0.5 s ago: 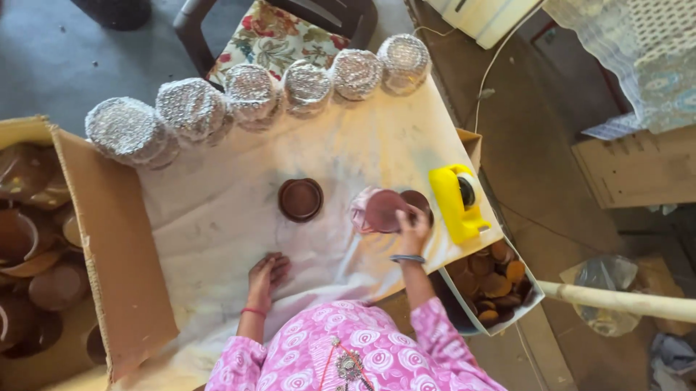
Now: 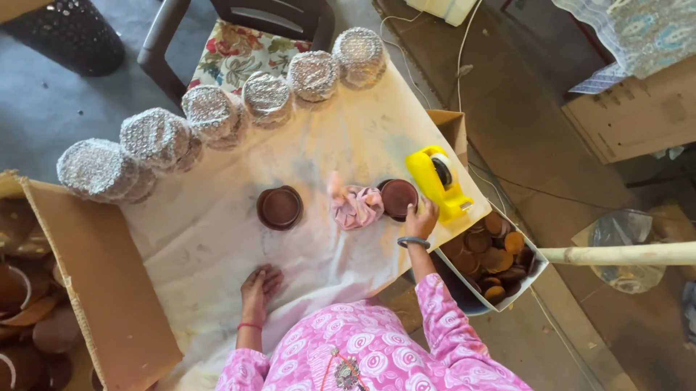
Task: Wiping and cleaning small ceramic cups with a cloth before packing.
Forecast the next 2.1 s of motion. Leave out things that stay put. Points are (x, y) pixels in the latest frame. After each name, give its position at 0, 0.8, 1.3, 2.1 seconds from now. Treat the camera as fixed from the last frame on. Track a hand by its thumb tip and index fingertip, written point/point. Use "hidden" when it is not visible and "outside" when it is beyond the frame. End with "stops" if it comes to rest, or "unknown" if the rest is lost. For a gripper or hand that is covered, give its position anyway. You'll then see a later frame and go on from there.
left hand: (263, 270)/(269, 265) (251, 272)/(257, 268) (251, 273)/(256, 269) (250, 277)/(253, 276)
right hand: (410, 204)/(420, 194) (391, 233)/(395, 215) (435, 292)/(438, 288) (428, 268)/(435, 263)

